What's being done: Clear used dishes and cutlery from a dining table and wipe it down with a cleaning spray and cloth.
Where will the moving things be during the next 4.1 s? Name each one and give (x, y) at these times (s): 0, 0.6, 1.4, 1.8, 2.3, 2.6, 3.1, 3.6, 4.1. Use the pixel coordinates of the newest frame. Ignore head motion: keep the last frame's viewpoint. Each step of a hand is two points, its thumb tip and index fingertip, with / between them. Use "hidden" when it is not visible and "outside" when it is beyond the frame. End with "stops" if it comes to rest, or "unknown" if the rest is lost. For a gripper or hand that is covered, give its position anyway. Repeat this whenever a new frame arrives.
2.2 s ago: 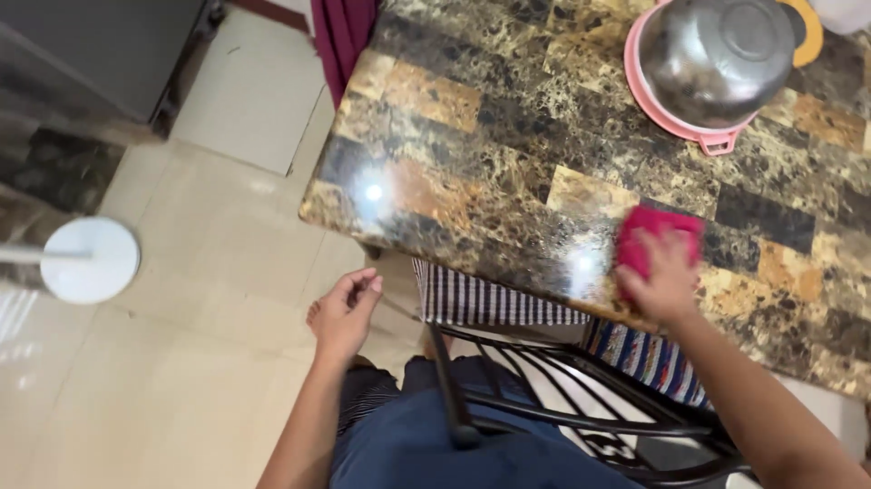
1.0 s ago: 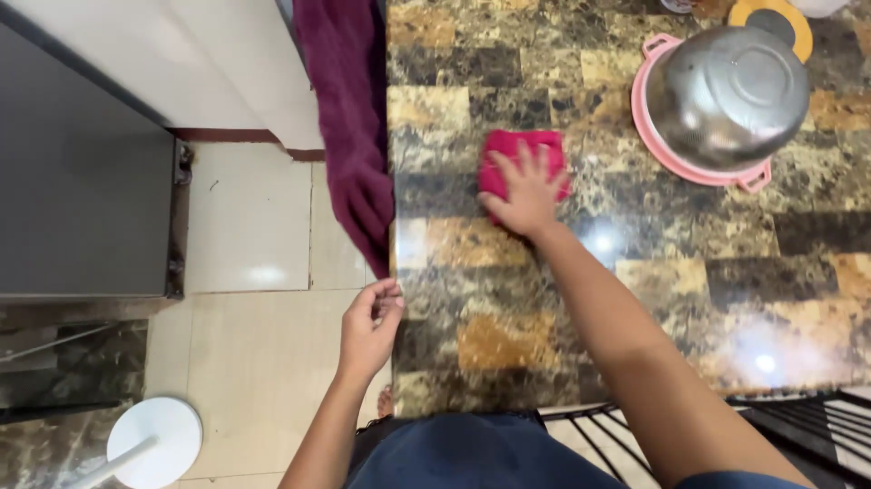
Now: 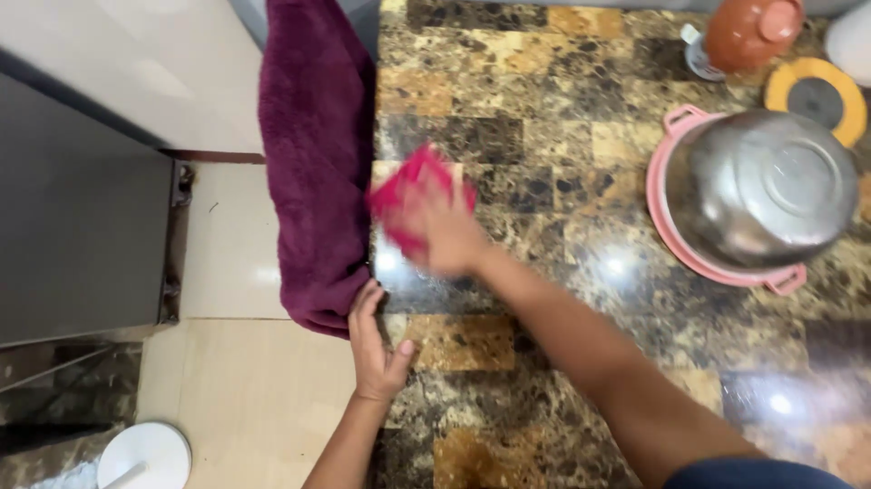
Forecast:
red cleaning cloth: (419, 200) (610, 366) outside outside outside outside outside outside outside
left hand: (412, 339)/(377, 288) (422, 385)/(400, 340) outside outside outside outside outside outside outside
right hand: (406, 259)/(386, 212) (547, 365)/(589, 336) outside outside outside outside outside outside outside

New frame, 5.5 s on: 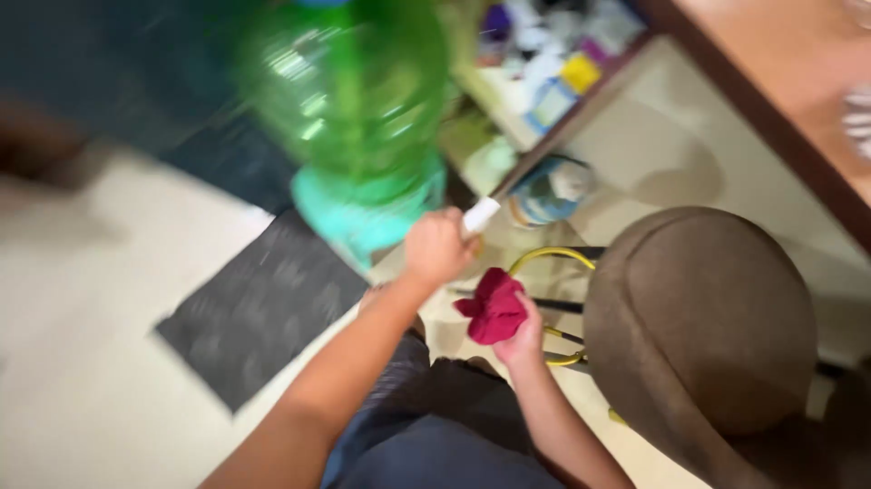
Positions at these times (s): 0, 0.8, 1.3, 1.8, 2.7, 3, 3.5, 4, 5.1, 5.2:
red cleaning cloth: (491, 306) outside outside outside outside outside outside outside outside outside
yellow spray bottle: (465, 234) outside outside outside outside outside outside outside outside outside
left hand: (472, 238)/(456, 228) outside outside outside outside outside outside outside outside outside
right hand: (520, 293)/(506, 282) outside outside unknown

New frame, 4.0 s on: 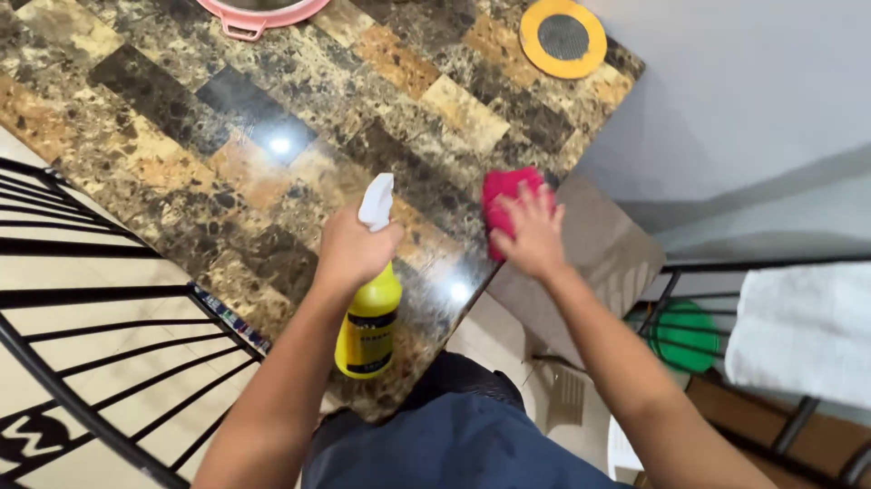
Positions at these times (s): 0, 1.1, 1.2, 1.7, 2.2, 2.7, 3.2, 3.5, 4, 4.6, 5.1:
red cleaning cloth: (516, 208) (498, 102) (451, 110) (473, 48) (365, 81) (368, 23) (273, 211) (217, 159) (399, 344) (325, 252) (507, 106)
yellow spray bottle: (372, 292) (372, 310) (385, 296) (420, 264) (422, 272) (414, 316) (411, 351) (425, 385) (430, 400) (449, 389) (449, 330)
left hand: (396, 227)/(388, 222) (364, 256)/(343, 236) (375, 244)/(354, 226) (397, 215)/(372, 205) (390, 233)/(375, 225) (377, 285)/(356, 277) (371, 324)/(335, 312) (383, 365)/(354, 354) (390, 382)/(355, 373) (409, 362)/(373, 349) (427, 285)/(405, 271)
right hand: (493, 236)/(502, 197) (467, 124)/(478, 86) (431, 146)/(427, 117) (464, 80)/(450, 52) (358, 131)/(339, 90) (353, 57)/(345, 15) (315, 237)/(266, 234) (229, 204)/(188, 178) (458, 359)/(413, 383) (350, 276)/(317, 278) (500, 142)/(485, 114)

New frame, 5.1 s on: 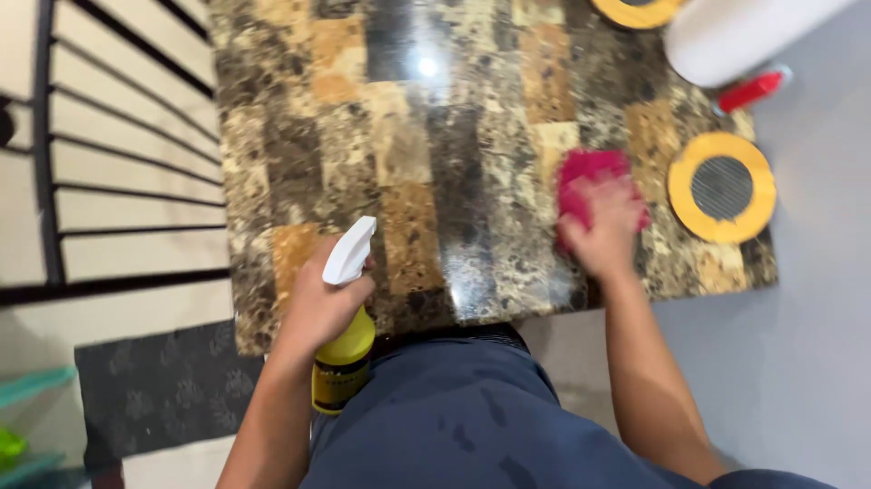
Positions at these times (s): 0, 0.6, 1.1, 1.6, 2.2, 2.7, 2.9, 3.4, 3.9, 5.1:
red cleaning cloth: (599, 197) (631, 264) (512, 265) (623, 117) (277, 264) (254, 126) (257, 207) (252, 5) outside outside
yellow spray bottle: (346, 334) (400, 315) (408, 308) (329, 347) (176, 393) outside outside outside outside outside
left hand: (365, 281)/(363, 253) (449, 270)/(447, 245) (456, 271)/(454, 248) (360, 287)/(351, 266) (197, 343)/(198, 308) outside outside outside outside outside
right hand: (563, 221)/(573, 186) (596, 299)/(607, 259) (502, 304)/(497, 263) (577, 121)/(613, 90) (284, 326)/(243, 289) (225, 156)/(230, 107) (233, 235)/(239, 188) (218, 28)/outside (203, 6)/outside outside

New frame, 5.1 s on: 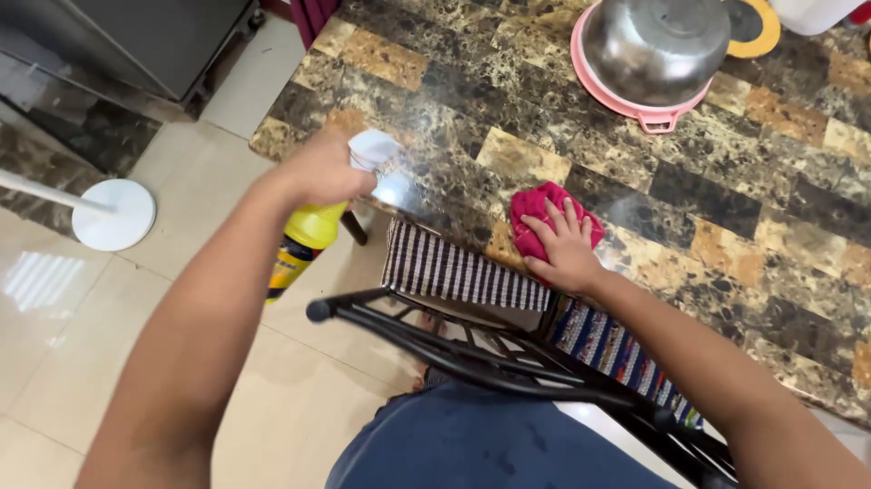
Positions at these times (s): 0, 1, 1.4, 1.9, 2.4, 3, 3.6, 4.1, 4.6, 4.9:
red cleaning cloth: (553, 223) (481, 183) (332, 127) (315, 104) (341, 37) (335, 68) outside outside outside outside
yellow spray bottle: (316, 223) (294, 207) (158, 216) (116, 168) (112, 62) outside outside outside outside outside
left hand: (366, 183)/(367, 169) (330, 168)/(335, 159) (192, 178)/(201, 166) (150, 139)/(163, 128) (157, 42)/(174, 38) outside outside outside outside outside
right hand: (526, 263)/(526, 218) (456, 191)/(479, 163) (306, 147)/(314, 113) (295, 130)/(299, 95) (317, 53)/(330, 29) (303, 78)/(327, 51) outside outside outside outside

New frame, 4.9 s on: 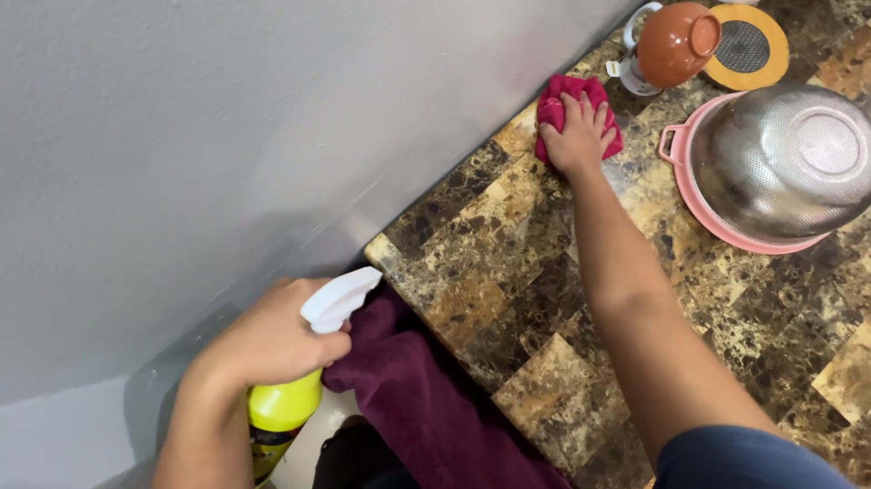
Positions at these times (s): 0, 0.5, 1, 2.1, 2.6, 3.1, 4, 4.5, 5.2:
red cleaning cloth: (577, 120) (458, 275) (608, 141) (516, 324) (713, 303) (572, 410) (697, 460) (795, 312) (832, 310)
yellow spray bottle: (288, 388) (337, 312) (408, 277) (424, 332) (435, 332) (485, 386) outside outside (705, 478)
left hand: (342, 341)/(337, 330) (423, 285)/(416, 262) (469, 280)/(465, 235) (477, 343)/(498, 314) (482, 367)/(521, 328) (543, 433)/(581, 398) outside outside/(794, 461) outside/(772, 436)
right hand: (540, 130)/(561, 95) (437, 322)/(421, 280) (573, 156)/(588, 119) (486, 361)/(474, 309) (662, 297)/(697, 266) (543, 456)/(535, 401) outside/(657, 437) (758, 335)/(767, 289) (791, 332)/(796, 294)

